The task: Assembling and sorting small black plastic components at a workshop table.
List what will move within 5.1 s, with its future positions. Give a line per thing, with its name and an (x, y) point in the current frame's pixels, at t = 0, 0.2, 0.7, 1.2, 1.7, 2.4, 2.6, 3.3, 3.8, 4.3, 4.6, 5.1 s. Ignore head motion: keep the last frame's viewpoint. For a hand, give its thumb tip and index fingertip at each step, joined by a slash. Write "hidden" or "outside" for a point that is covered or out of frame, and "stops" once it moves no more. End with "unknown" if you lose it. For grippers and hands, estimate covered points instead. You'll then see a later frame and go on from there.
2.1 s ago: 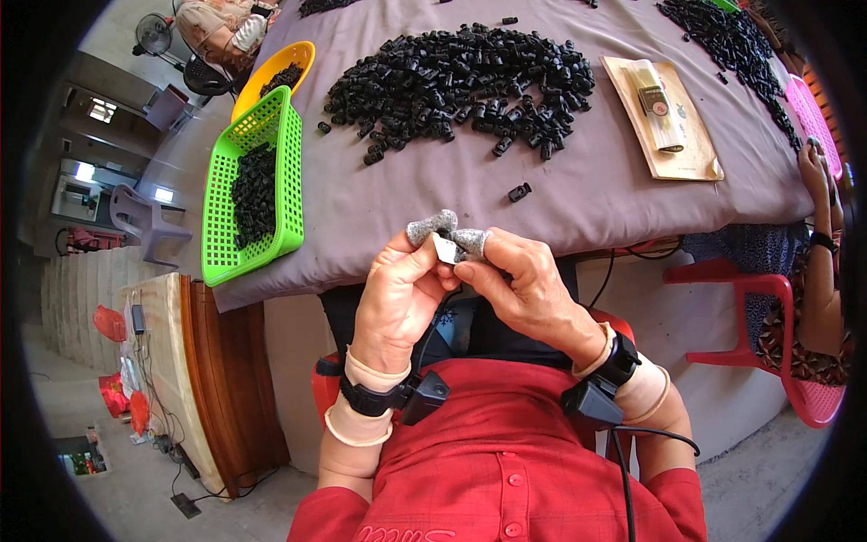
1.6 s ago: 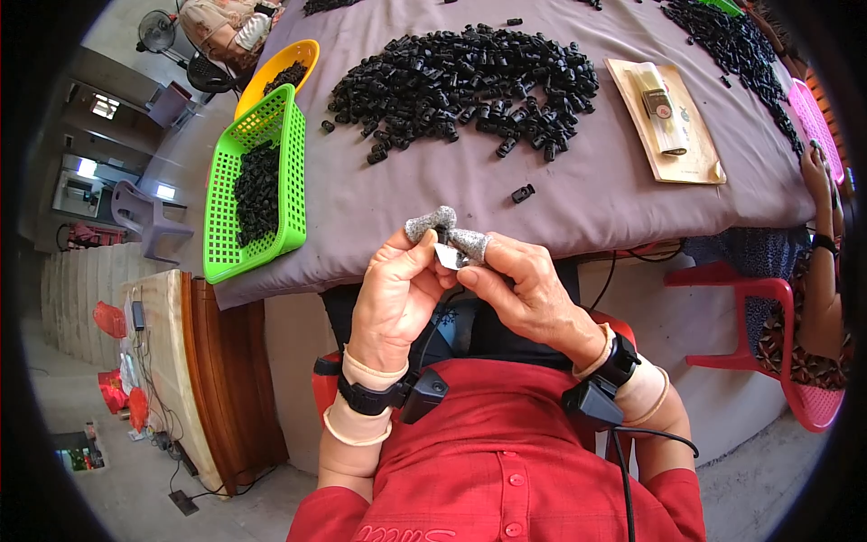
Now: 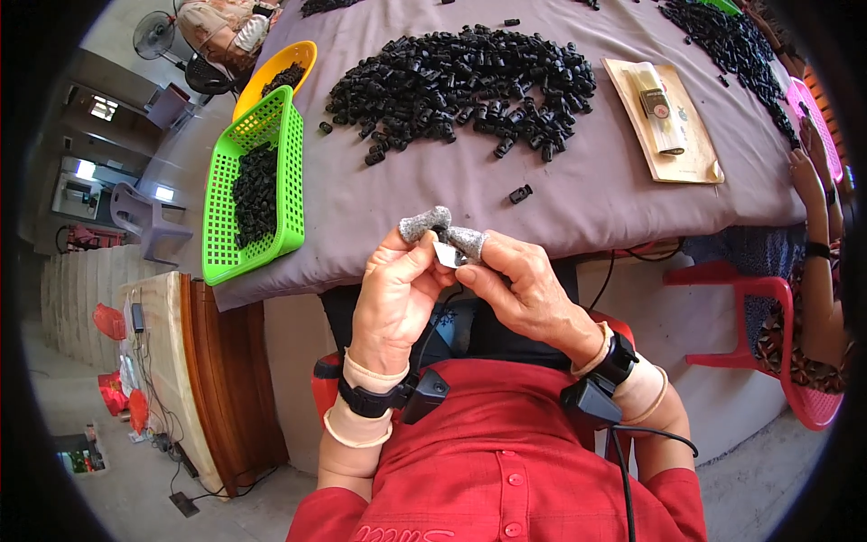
small trimming knife: (459, 259) (460, 259) (460, 258) (460, 260) (459, 260) (459, 259) (460, 255) (504, 241) stops
small black plastic component: (440, 234) (441, 234) (443, 235) (441, 236) (440, 236) (442, 237) (445, 236) (469, 260) (467, 267) stops
left hand: (425, 233)/(438, 216) (426, 233)/(437, 215) (426, 233)/(441, 218) (424, 234)/(439, 219) (424, 237)/(438, 221) (427, 239)/(440, 220) (430, 238)/(442, 221) (462, 244)/(475, 225) (456, 250)/(473, 232) (457, 257)/(465, 238) stops
right hand: (465, 276)/(481, 271) (466, 275)/(481, 270) (467, 273)/(481, 270) (466, 275)/(481, 270) (466, 277)/(478, 273) (467, 274)/(481, 270) (466, 268)/(479, 263) (476, 255)/(473, 232) (484, 249)/(478, 227) (480, 252)/(478, 225) stops

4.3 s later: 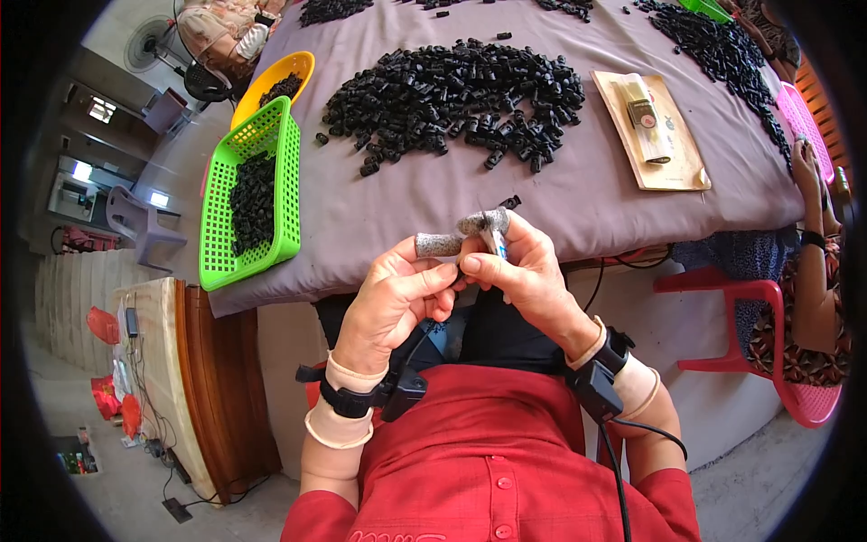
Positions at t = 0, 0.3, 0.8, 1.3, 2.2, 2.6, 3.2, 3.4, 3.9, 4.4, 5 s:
small black plastic component: (459, 275) (457, 275) (457, 276) (452, 269) (460, 264) (405, 227) (378, 227) (380, 229) (383, 235) (390, 232) (385, 204)
left hand: (447, 265)/(455, 247) (448, 271)/(456, 249) (446, 269)/(457, 249) (439, 273)/(453, 247) (448, 265)/(451, 243) (394, 236)/(394, 211) (366, 238)/(369, 220) (368, 239)/(372, 221) (373, 244)/(377, 219) (380, 239)/(382, 214) (375, 210)/(379, 195)
right hand: (469, 260)/(468, 234) (469, 262)/(468, 237) (465, 261)/(468, 239) (471, 261)/(468, 232) (476, 257)/(470, 220) (490, 236)/(484, 209) (484, 238)/(479, 218) stops

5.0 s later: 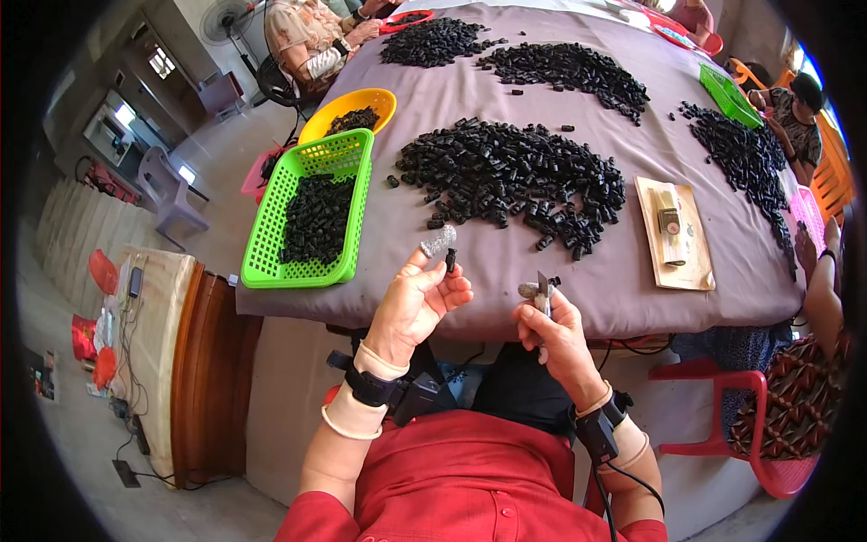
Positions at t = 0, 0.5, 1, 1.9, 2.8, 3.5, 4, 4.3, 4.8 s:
small trimming knife: (542, 306) (542, 308) (546, 309) (549, 305) (543, 310) (606, 286) (595, 286) (580, 293) (578, 295)
small black plastic component: (450, 259) (444, 261) (513, 311) (383, 261) hidden hidden hidden hidden hidden
small black plastic component: (553, 282) (553, 282) (553, 282) (553, 282) (553, 282) (553, 282) (549, 288) (542, 294) (536, 299)
left hand: (440, 262)/(446, 250) (435, 265)/(442, 252) (501, 309)/(512, 294) (370, 265)/(375, 254) (274, 194)/(281, 197) (496, 260)/(502, 248) (539, 295)/(542, 278) (536, 300)/(537, 286) (532, 309)/(526, 283)

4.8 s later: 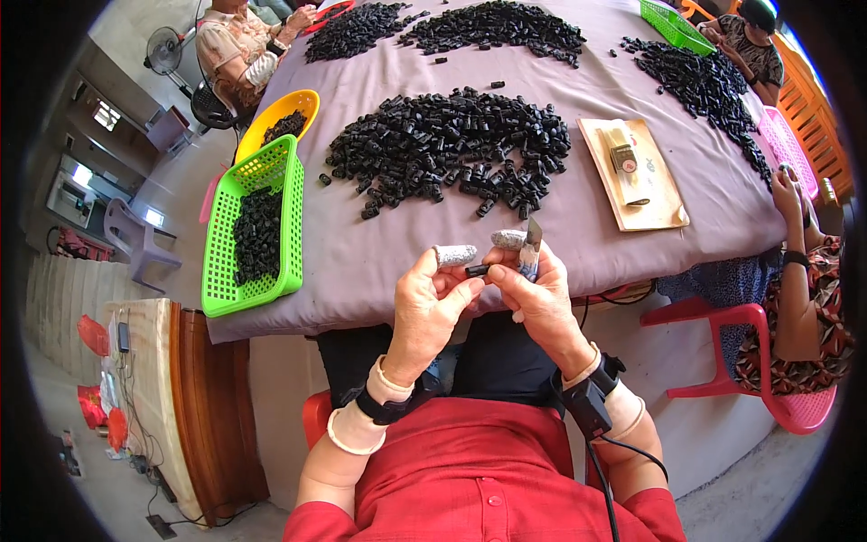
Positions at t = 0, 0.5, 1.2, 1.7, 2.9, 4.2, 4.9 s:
small trimming knife: (528, 257) (521, 267) (520, 267) (468, 297) (454, 307) stops
small black plastic component: (477, 271) (477, 277) (472, 293) (447, 286) (434, 287) stops
left hand: (480, 282)/(469, 255) (467, 276)/(471, 268) (462, 291)/(470, 282) (433, 288)/(443, 260) (423, 289)/(434, 270) stops
right hand: (494, 270)/(500, 242) (487, 283)/(489, 256) (487, 283)/(484, 253) (474, 307)/(466, 283) (464, 319)/(456, 295) (460, 317)/(459, 307) (459, 318)/(459, 311)

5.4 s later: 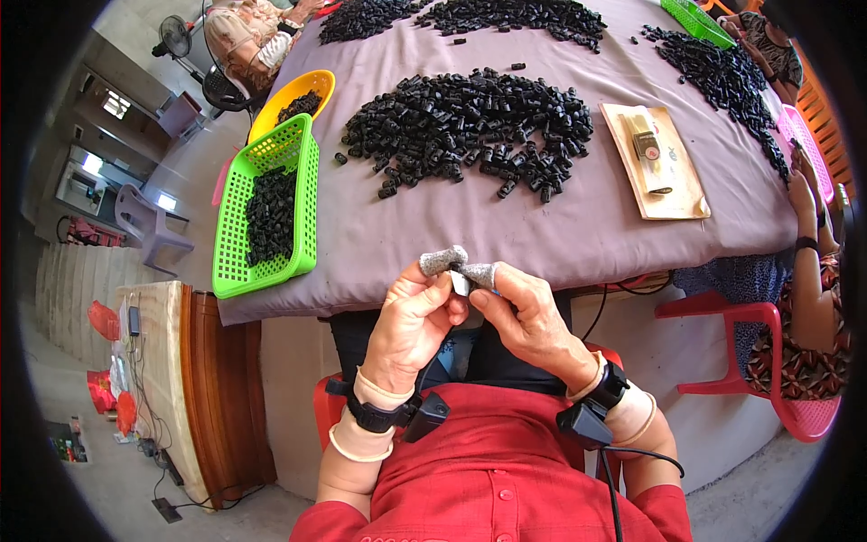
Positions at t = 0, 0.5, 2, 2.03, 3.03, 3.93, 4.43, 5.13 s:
small trimming knife: (470, 289) (469, 292) (479, 277) (479, 278) (523, 252) (467, 323) (468, 317) (519, 223)
small black plastic component: (387, 192) (387, 192) (390, 186) (390, 186) (488, 247) (414, 169) (424, 178) (454, 242)
left hand: (441, 278)/(453, 254) (437, 276)/(448, 253) (394, 192)/(393, 176) (394, 193)/(392, 177) (485, 258)/(486, 236) (416, 171)/(408, 165) (423, 189)/(414, 177) (449, 249)/(455, 231)
right hand: (479, 298)/(476, 285) (477, 303)/(472, 284) (483, 285)/(481, 275) (483, 286)/(481, 276) (505, 260)/(505, 238) (449, 323)/(443, 312) (448, 323)/(449, 313) (509, 193)/(509, 203)

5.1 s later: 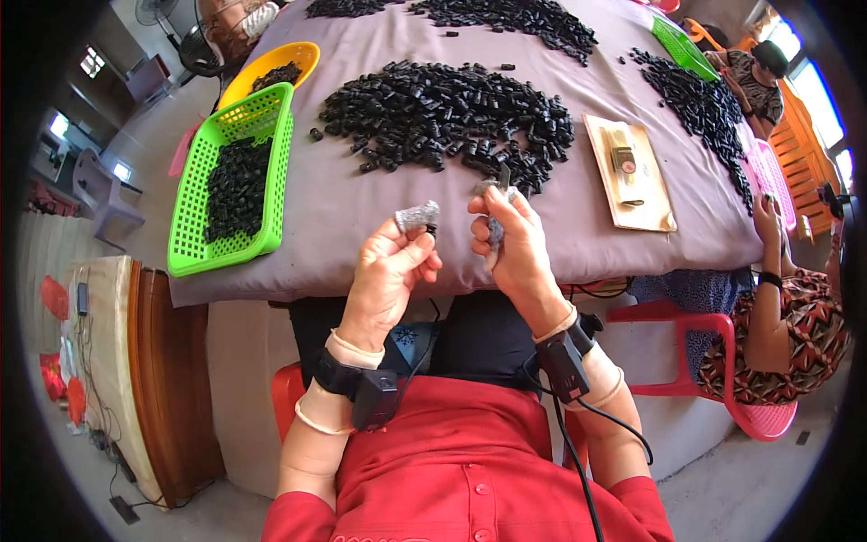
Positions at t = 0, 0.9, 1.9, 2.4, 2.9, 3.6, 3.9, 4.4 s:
small trimming knife: (497, 217) (485, 245) (491, 234) (487, 244) (442, 257) (436, 266) stops
small black plastic component: (431, 230) (446, 261) (452, 247) (436, 233) (427, 236) (420, 244) stops
left hand: (427, 237)/(433, 219) (446, 272)/(442, 243) (442, 252)/(448, 229) (420, 237)/(430, 213) (409, 239)/(422, 214) (406, 247)/(419, 224) stops
right hand: (491, 187)/(489, 196) (460, 253)/(462, 233) (472, 242)/(473, 221) (465, 251)/(467, 228) (453, 265)/(447, 250) (445, 278)/(450, 271) (446, 276)/(456, 276) (441, 279)/(453, 279)

